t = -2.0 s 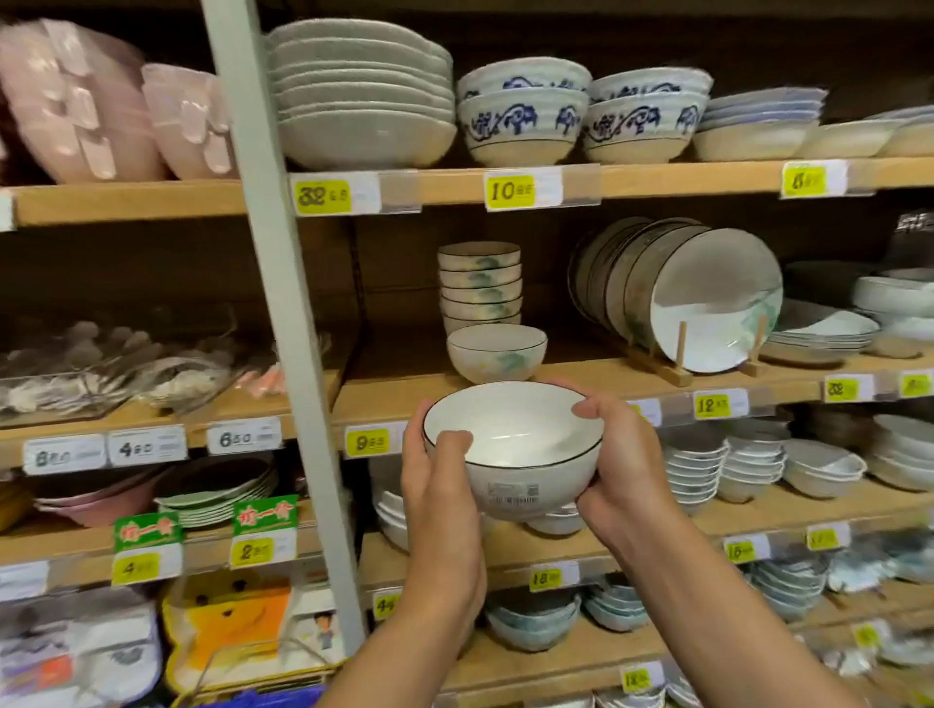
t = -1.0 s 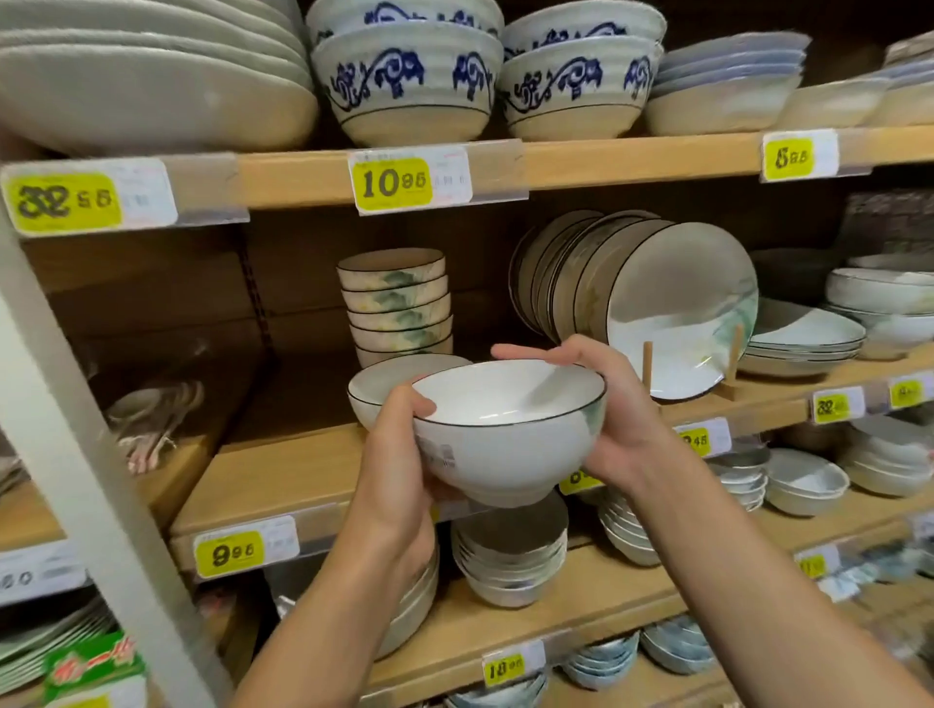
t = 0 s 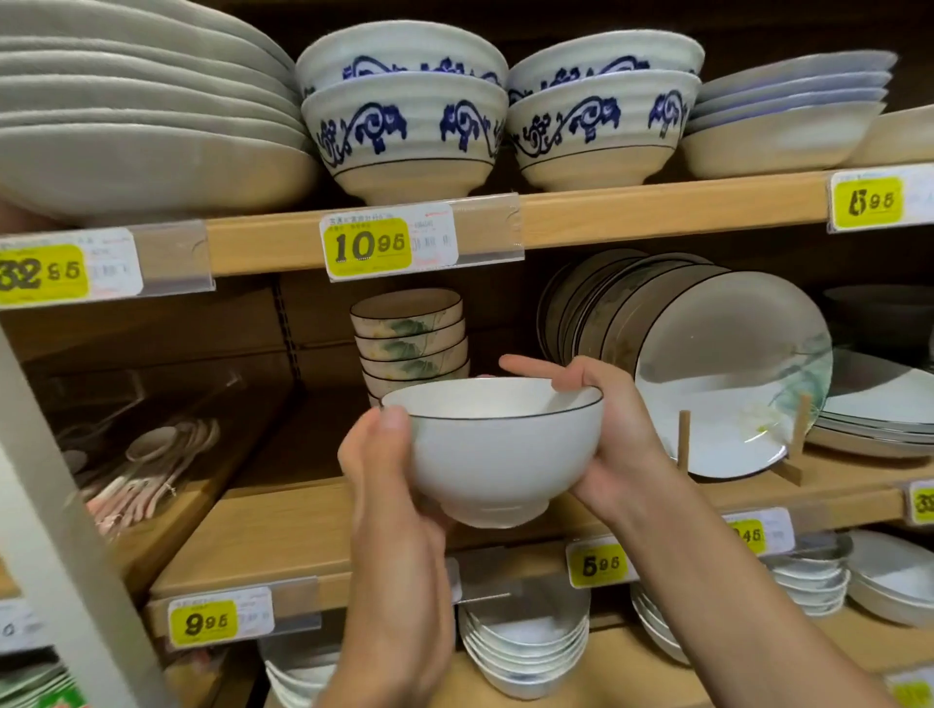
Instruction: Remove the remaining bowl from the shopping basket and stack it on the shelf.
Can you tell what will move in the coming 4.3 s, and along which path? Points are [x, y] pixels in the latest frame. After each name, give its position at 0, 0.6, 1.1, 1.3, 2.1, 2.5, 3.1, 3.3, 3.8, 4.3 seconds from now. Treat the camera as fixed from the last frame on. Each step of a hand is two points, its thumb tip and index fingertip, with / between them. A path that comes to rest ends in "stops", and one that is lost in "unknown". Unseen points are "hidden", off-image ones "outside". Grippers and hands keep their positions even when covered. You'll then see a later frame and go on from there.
white bowl with green lotus pattern: [493, 448] [463, 443] [459, 434] [421, 396] [413, 427] [412, 432] [409, 432] [419, 430] stops
left hand: [408, 404]/[424, 381] [398, 407]/[417, 378] [348, 440]/[354, 371] [346, 351]/[365, 341] [363, 400]/[369, 407] [359, 412]/[363, 408] [351, 417]/[366, 416] [344, 410]/[360, 409] [59, 678]/[157, 627] unknown
right hand: [547, 390]/[496, 362] [513, 357]/[465, 369] [537, 385]/[516, 339] [491, 334]/[468, 327] [477, 385]/[454, 390] [473, 394]/[452, 399] [472, 386]/[454, 384] [484, 390]/[476, 378] [406, 518]/[352, 524] outside

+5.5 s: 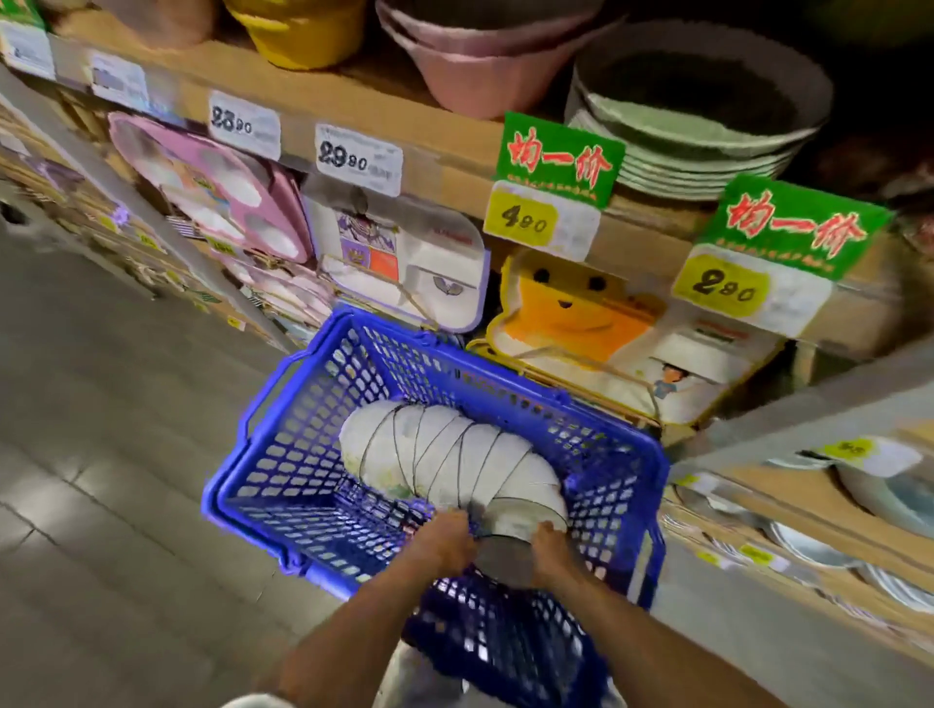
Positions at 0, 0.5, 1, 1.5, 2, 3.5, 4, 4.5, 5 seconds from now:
white bowl with green lotus pattern: [508, 556] [511, 568] [511, 518] [484, 372] [555, 251] hidden hidden hidden hidden
left hand: [470, 538]/[465, 526] [464, 541]/[463, 546] [473, 464]/[504, 435] [370, 304]/[486, 218] [392, 156]/outside unknown

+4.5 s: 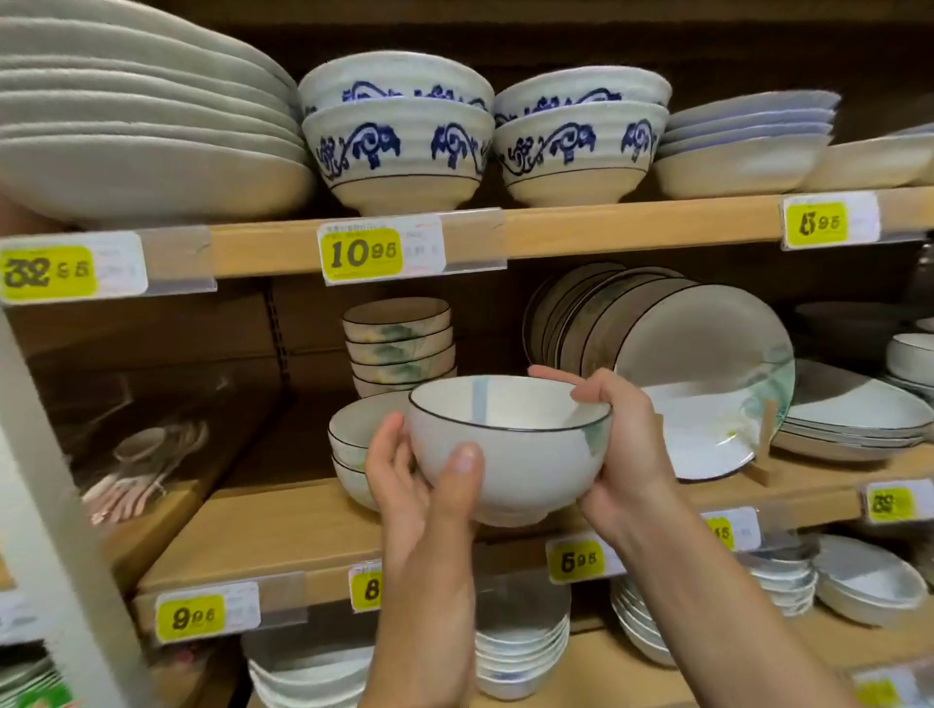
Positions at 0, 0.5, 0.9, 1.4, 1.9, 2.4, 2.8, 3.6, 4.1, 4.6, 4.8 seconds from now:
white bowl with green lotus pattern: [509, 448] [530, 443] [538, 446] [446, 416] [469, 480] [403, 370] [400, 398] [397, 404] stops
left hand: [488, 446]/[423, 385] [504, 398]/[500, 388] [524, 412]/[448, 387] [335, 381]/[428, 370] [314, 452]/[410, 446] [318, 312]/[371, 316] [344, 367]/[379, 379] [343, 384]/[362, 421] [336, 382]/[360, 413] [323, 394]/[347, 397] [321, 397]/[359, 411]
right hand: [564, 399]/[522, 373] [593, 358]/[537, 373] [577, 364]/[542, 366] [540, 352]/[477, 354] [586, 509]/[508, 387] [456, 324]/[432, 326] [440, 371]/[424, 374] [438, 381]/[417, 388] [436, 382]/[413, 392] [445, 374]/[426, 393] [443, 378]/[428, 400]

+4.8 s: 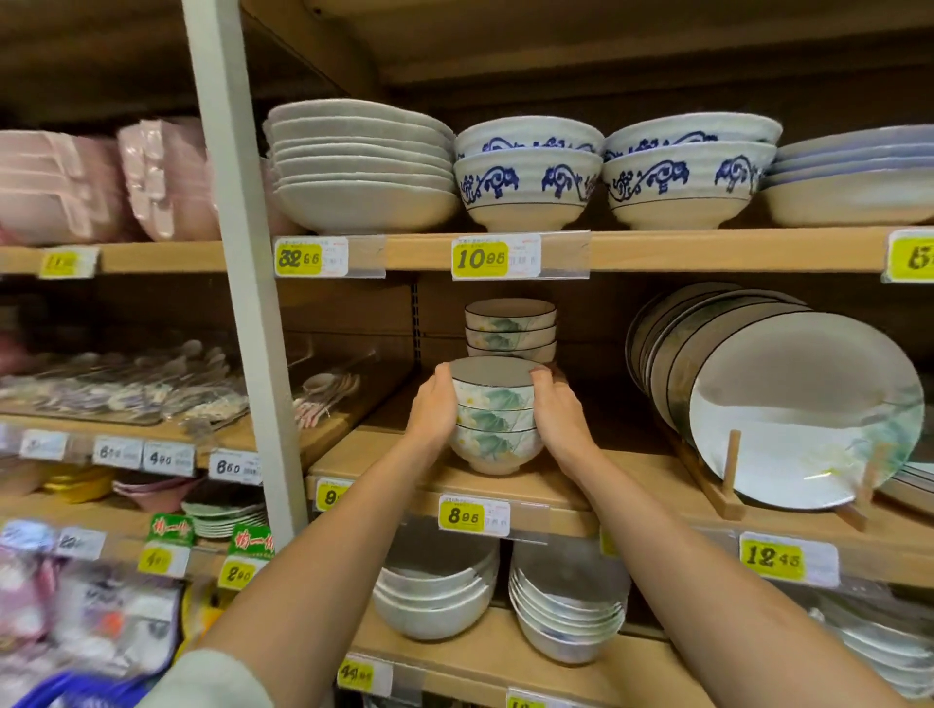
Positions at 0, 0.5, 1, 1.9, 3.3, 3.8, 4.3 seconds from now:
left hand: [439, 365]/[466, 383] [434, 368]/[469, 384] [431, 373]/[464, 386] [441, 361]/[472, 386] outside outside outside
right hand: [535, 366]/[522, 384] [530, 368]/[522, 392] [532, 365]/[521, 390] [534, 359]/[529, 385] outside outside outside

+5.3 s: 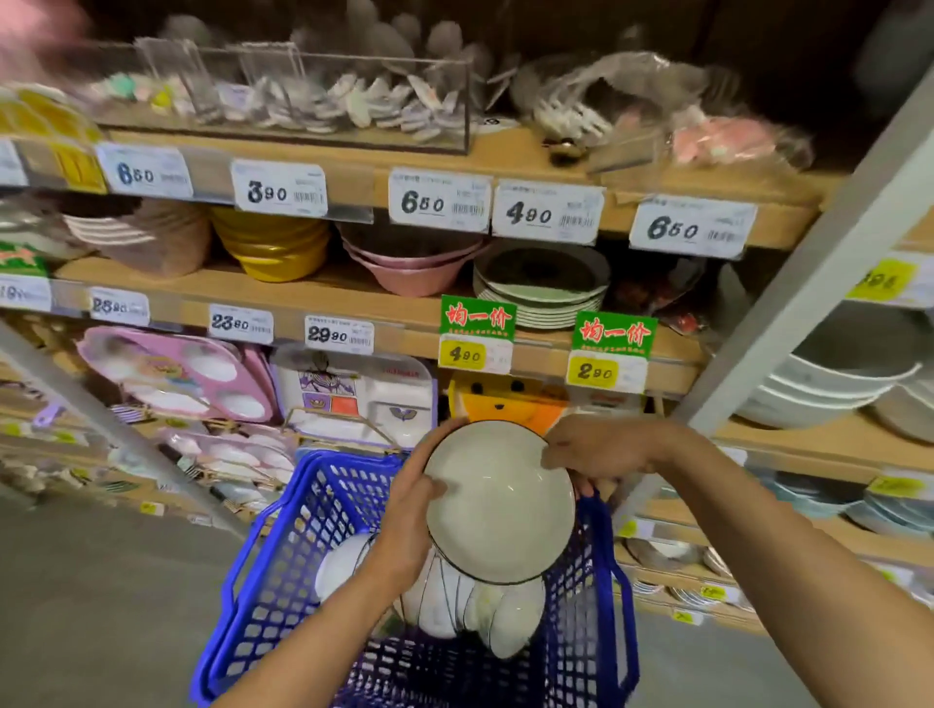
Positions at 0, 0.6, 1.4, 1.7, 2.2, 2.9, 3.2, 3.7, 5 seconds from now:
white bowl with green lotus pattern: [498, 501] [519, 352] outside outside outside outside outside outside outside
left hand: [455, 489]/[468, 422] [422, 310]/[456, 252] outside outside outside outside outside outside outside
right hand: [547, 461]/[567, 493] [634, 281]/[590, 250] outside outside outside outside outside outside outside

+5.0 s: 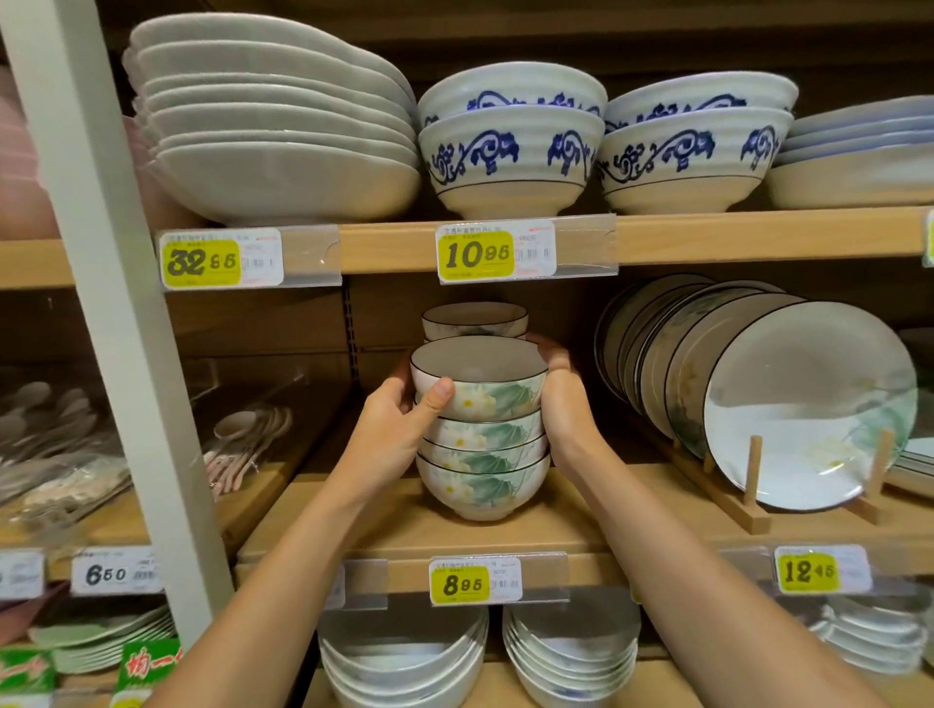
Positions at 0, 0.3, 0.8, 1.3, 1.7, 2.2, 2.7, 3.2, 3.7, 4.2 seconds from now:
left hand: [450, 381]/[446, 375] [452, 384]/[445, 384] [450, 381]/[448, 383] [449, 379]/[439, 383] [447, 381]/[437, 385] [442, 382]/[439, 384] [354, 415]/[383, 402] outside outside outside
right hand: [541, 342]/[512, 354] [540, 350]/[510, 361] [546, 357]/[512, 365] [555, 332]/[509, 357] [551, 331]/[501, 354] [545, 337]/[505, 360] [576, 414]/[567, 388] [389, 655]/[358, 670] outside outside

